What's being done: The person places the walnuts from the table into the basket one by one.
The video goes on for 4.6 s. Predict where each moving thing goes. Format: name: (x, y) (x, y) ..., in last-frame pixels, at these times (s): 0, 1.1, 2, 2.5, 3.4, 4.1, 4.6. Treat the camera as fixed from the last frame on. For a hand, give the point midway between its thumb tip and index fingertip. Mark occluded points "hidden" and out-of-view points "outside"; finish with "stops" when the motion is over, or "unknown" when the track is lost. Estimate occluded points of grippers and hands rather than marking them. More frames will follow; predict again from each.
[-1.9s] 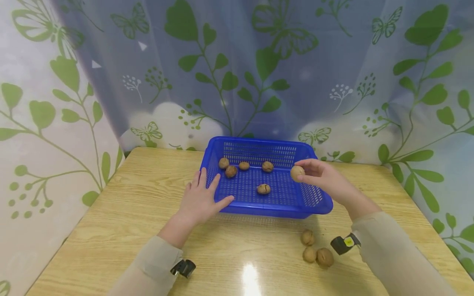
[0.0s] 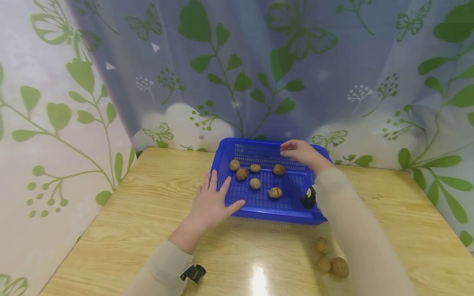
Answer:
large brown walnut: (339, 267) (339, 267) (339, 267) (341, 267) (352, 249) (347, 213) (321, 184)
right hand: (279, 150) (342, 194) (342, 248) (337, 258) (348, 240) (340, 206) (318, 181)

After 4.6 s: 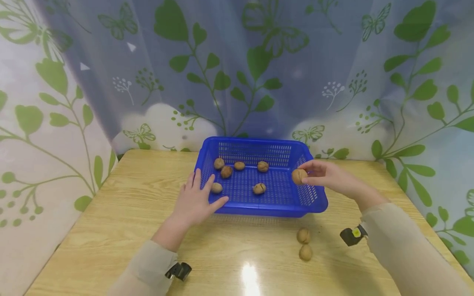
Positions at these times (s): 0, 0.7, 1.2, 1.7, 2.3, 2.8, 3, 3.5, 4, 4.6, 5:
large brown walnut: (299, 177) (280, 150) (267, 150) (263, 154) (245, 169) stops
right hand: (297, 174) (278, 148) (267, 150) (262, 153) (271, 145) (290, 151) (295, 162) (307, 182) (318, 204) (307, 240) (302, 250)

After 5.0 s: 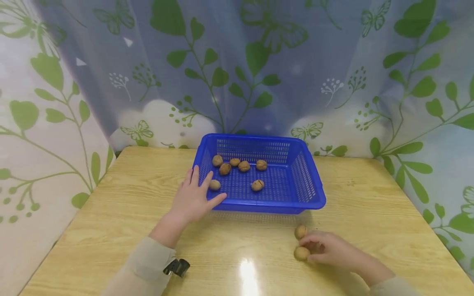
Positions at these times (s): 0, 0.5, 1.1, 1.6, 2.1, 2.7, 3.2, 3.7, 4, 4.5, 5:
small tan walnut: (301, 253) (305, 252) (318, 238) (323, 215) (308, 189) (285, 156) (279, 144) (278, 150) (270, 165) stops
right hand: (300, 247) (304, 246) (316, 232) (321, 210) (305, 186) (284, 155) (279, 144) (277, 150) (280, 147) (298, 140) (315, 169)

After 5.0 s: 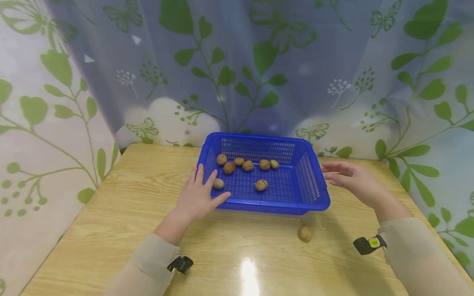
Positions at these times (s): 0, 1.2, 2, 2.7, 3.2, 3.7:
round tan walnut: (304, 234) (304, 234) (306, 236) (324, 225) (337, 199) (324, 179)
right hand: (320, 170) (311, 222) (302, 229) (320, 219) (332, 194) (320, 176)

